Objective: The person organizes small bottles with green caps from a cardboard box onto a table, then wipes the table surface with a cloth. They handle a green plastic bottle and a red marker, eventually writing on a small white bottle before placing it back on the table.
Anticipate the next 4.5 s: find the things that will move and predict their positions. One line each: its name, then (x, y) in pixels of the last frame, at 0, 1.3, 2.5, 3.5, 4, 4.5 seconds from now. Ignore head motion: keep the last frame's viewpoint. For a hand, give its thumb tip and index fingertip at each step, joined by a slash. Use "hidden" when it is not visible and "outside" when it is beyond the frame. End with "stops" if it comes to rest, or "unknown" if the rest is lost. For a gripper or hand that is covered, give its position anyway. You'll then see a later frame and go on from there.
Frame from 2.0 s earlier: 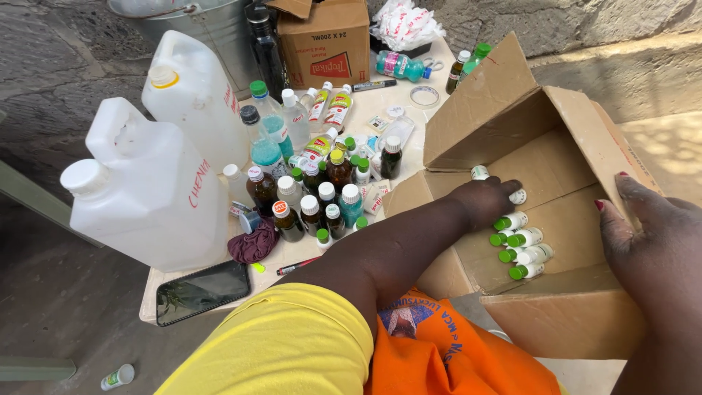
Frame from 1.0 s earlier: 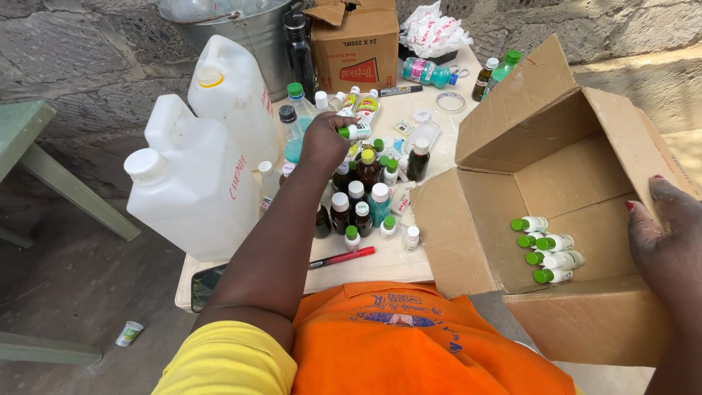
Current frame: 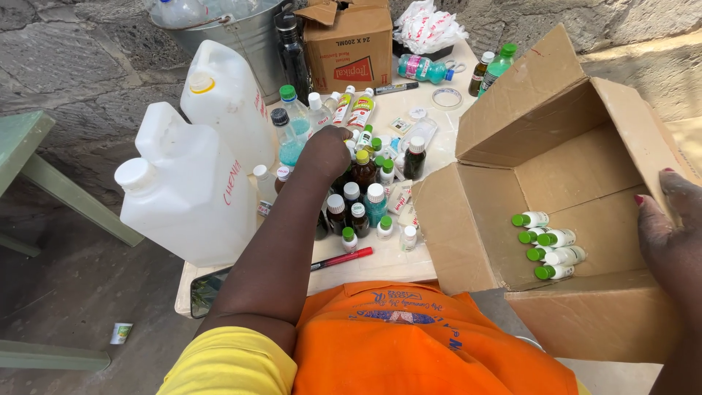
large open cardboard box: (565, 203) (584, 199) (562, 203) hidden hidden (568, 211)
bunch of small white green-capped bottles: (540, 229) (556, 239) (549, 226) (321, 150) (330, 163) (340, 162)
left hand: (338, 157)/(353, 136) (531, 263)/(554, 243) (550, 233)/(545, 229) (315, 183)/(332, 156) (317, 178)/(324, 150) (333, 170)/(344, 143)
right hand: (644, 196)/(667, 176) (660, 213)/(682, 183) (636, 208)/(656, 184) unknown

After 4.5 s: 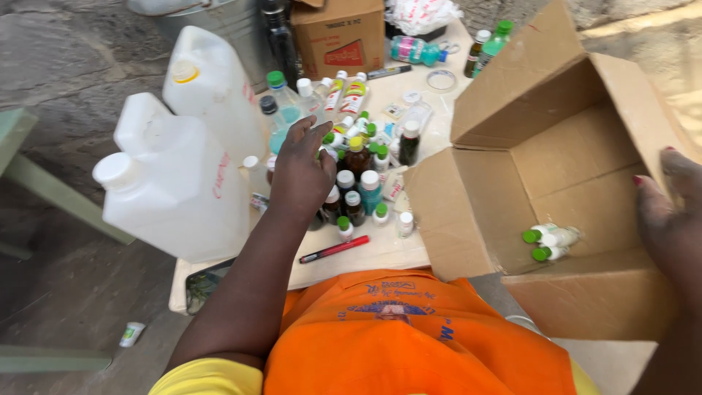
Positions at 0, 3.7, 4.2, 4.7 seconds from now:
large open cardboard box: (559, 187) (564, 121) (585, 112) (602, 106)
maroon cloth: (279, 228) (279, 228) (279, 228) (254, 223)
left hand: (323, 154)/(333, 126) (288, 225)/(274, 197) (257, 240)/(254, 235) (249, 229)/(250, 223)
right hand: (639, 180)/(657, 159) outside/(700, 148) unknown

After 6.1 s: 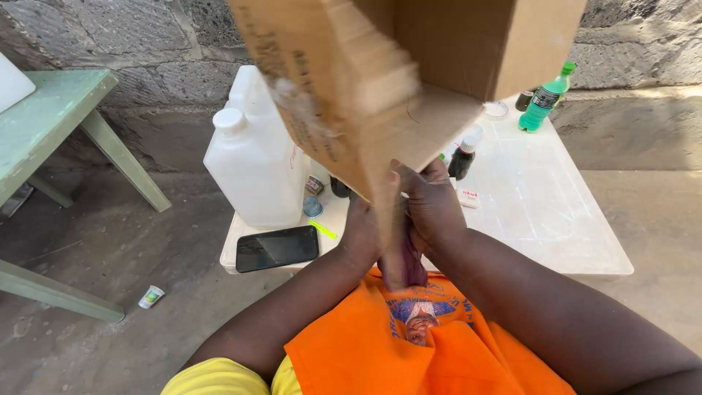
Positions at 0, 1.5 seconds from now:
large open cardboard box: (411, 71) (251, 24)
maroon cloth: (404, 258) (540, 207)
left hand: (385, 182)/(396, 170) (213, 56)/(214, 60)
right hand: (392, 154)/(402, 150) (506, 217)/(527, 202)

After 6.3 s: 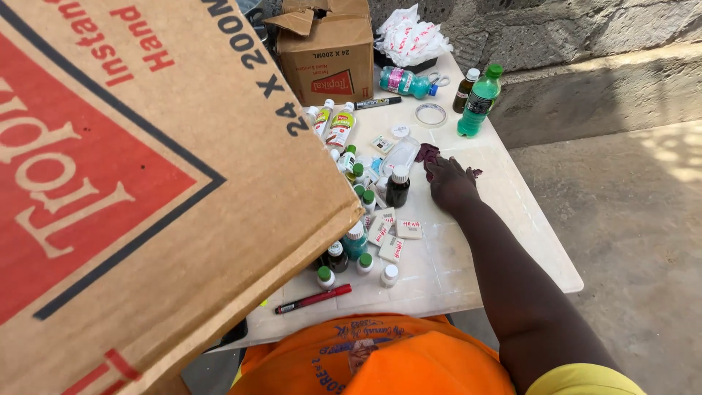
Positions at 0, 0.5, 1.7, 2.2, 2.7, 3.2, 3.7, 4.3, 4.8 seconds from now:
large open cardboard box: (143, 181) (372, 142) outside outside outside outside outside outside outside
maroon cloth: (444, 165) hidden (442, 217) (462, 268) (512, 282) (514, 259) (494, 196) (465, 205) (506, 337)
left hand: (6, 124)/(28, 127) (206, 108)/(220, 109) (451, 252)/(455, 230) (463, 301)/(474, 300) (526, 312)/(531, 306) (514, 295)/(529, 288) (501, 210)/(514, 208) (474, 230)/(481, 210) (474, 336)/(512, 328)
right hand: (435, 181)/(427, 167) (464, 216)/(467, 198) (645, 297)/(630, 271) (644, 289)/(641, 289) (655, 291)/(622, 263) (664, 295)/(630, 268) (662, 295)/(638, 265) (658, 296)/(635, 263) (652, 302)/(628, 273)

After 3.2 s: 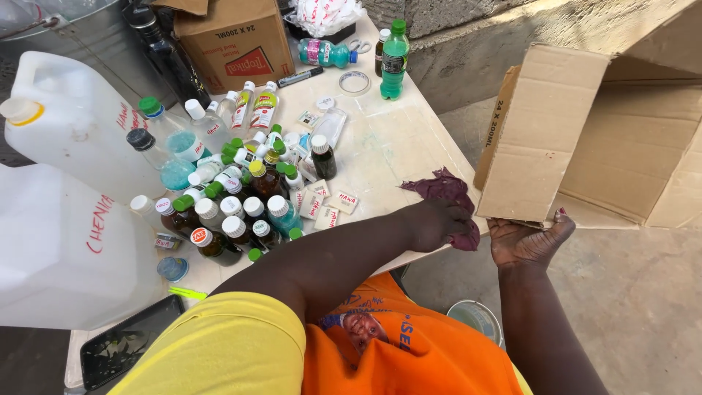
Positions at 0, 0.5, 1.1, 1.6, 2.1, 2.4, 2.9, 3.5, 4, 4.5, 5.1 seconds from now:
large open cardboard box: (598, 137) (592, 122) (598, 120) (545, 173) (310, 215) (330, 194) (156, 273) (160, 203) (113, 155) (105, 118) (105, 118)
maroon cloth: (448, 204) (424, 148) (396, 161) (429, 272) (231, 297) (213, 307) (205, 288) (157, 285) (139, 257) (130, 275) (133, 276)
green plastic soda bottle: (394, 63) (394, 63) (394, 63) (394, 63) (394, 63) (394, 63) (394, 63) (394, 63) (394, 63) (392, 68) (353, 23)
left hand: (451, 237)/(464, 228) (432, 161)/(445, 156) (407, 183)/(412, 163) (403, 278)/(433, 262) (226, 309)/(219, 265) (206, 320)/(202, 275) (201, 301)/(192, 260) (153, 298)/(148, 262) (138, 276)/(129, 243) (101, 290)/(145, 275) (102, 270)/(157, 254)
right hand: (560, 204)/(536, 187) (559, 205)/(541, 183) (557, 207)/(540, 183) (549, 212)/(530, 191) (500, 171)/(475, 168) (493, 141)/(477, 166) (425, 159)/(475, 131) (332, 57)/(306, 19) (367, 39)/(386, 43) (377, 63)/(392, 10) outside

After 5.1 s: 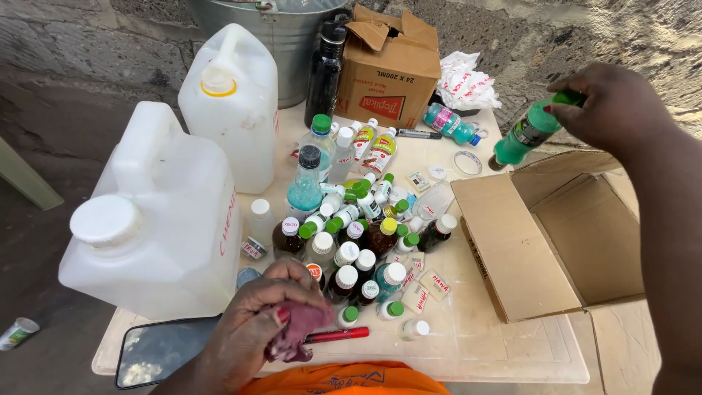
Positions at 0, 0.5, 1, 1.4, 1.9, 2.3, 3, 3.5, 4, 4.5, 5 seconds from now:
large open cardboard box: (554, 241) (554, 241) (548, 254) (486, 240) stops
maroon cloth: (296, 329) (290, 351) (284, 374) (296, 363) (297, 335) (289, 337) hidden hidden hidden hidden hidden
green plastic soda bottle: (531, 129) (351, 292) (289, 298) (279, 305) (275, 279) (286, 284) (294, 301) (287, 295) (296, 296) (297, 305) (296, 303)
small brown bottle with white cap: (497, 161) (497, 161) (497, 161) (507, 158) (503, 164) (419, 146) (403, 168) stops
blue mouthwash bottle with pink label: (451, 124) (451, 124) (451, 124) (451, 124) (451, 124) (451, 124) (451, 124) (445, 130) (441, 122) (421, 134) (422, 135)
left hand: (276, 314)/(317, 307) (351, 349)/(348, 271) (294, 342)/(302, 299) (301, 340)/(291, 294) (302, 309)/(299, 271) (298, 312)/(295, 278) (295, 313)/(290, 261) (297, 300)/(297, 259) (298, 309)/(295, 266) (283, 324)/(285, 267) (281, 316)/(281, 265)
right hand: (553, 109)/(554, 90) (410, 317)/(353, 236) (549, 170)/(543, 170) (520, 149)/(532, 126) (508, 154)/(515, 156) (427, 140)/(424, 133) (464, 128)/(481, 114) (449, 152)/(469, 140) (439, 141)/(458, 138) (422, 131)/(435, 123) (442, 112)/(449, 124)

